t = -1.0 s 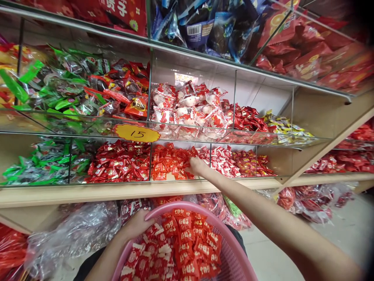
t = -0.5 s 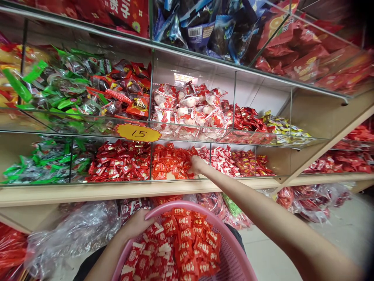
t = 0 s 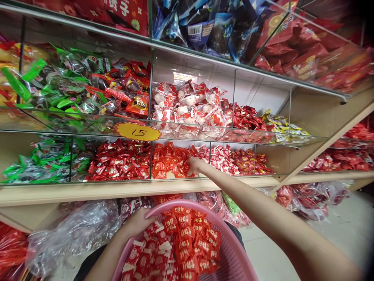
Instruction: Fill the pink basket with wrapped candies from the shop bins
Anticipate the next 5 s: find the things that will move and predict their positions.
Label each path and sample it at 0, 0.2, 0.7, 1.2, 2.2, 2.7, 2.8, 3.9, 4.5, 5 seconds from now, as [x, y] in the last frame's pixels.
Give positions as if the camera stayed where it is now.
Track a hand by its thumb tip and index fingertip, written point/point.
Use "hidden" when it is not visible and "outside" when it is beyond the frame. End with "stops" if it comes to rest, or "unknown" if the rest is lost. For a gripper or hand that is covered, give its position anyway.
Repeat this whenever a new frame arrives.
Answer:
pink plastic basket: [185, 249] [185, 250] [184, 257] [184, 261] [184, 264] [184, 268] [184, 268] [182, 261] [184, 267] [182, 267]
orange-red wrapped candies: hidden hidden [191, 163] [188, 215] [186, 220] [179, 226] [173, 227] hidden hidden hidden
right hand: [188, 178]/[189, 167] [187, 178]/[188, 166] [189, 172]/[191, 163] [192, 228]/[188, 217] [192, 227]/[186, 218] [181, 238]/[182, 229] [177, 243]/[175, 236] unknown

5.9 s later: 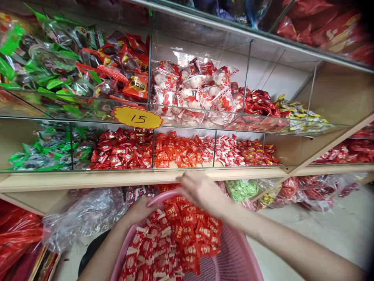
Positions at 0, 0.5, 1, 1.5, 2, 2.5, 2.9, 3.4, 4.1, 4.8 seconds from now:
orange-red wrapped candies: hidden hidden hidden hidden hidden hidden hidden hidden [184, 158] [213, 215]
right hand: [180, 191]/[180, 186] [193, 155]/[190, 157] [190, 162]/[185, 158] [188, 163]/[185, 159] [185, 166]/[185, 161] [187, 168]/[184, 162] [187, 168]/[185, 162] [187, 169]/[186, 161] [184, 169]/[186, 162] [213, 230]/[212, 222]

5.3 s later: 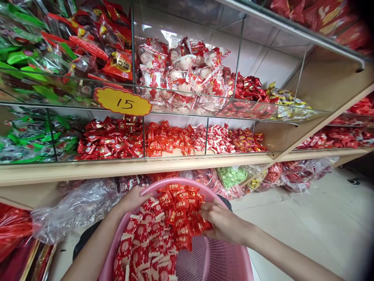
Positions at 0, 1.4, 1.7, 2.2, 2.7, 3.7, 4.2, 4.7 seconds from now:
orange-red wrapped candies: hidden [195, 219] [195, 219] [198, 217] [195, 217] [196, 218] [202, 213] [201, 214]

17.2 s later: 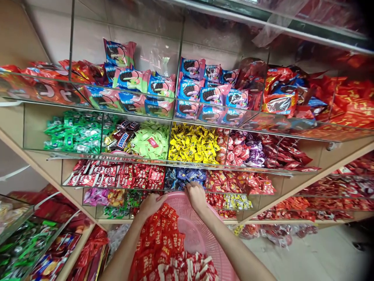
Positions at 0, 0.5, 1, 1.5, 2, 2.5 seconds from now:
blue wrapped candy: [187, 187] [185, 219] [181, 222] [180, 217] stops
blue wrapped candy: hidden hidden hidden [194, 176] [192, 187] hidden
right hand: [186, 187]/[187, 190] [188, 218]/[192, 225] [185, 213]/[187, 219] [197, 173]/[196, 174] [200, 186]/[198, 189] unknown

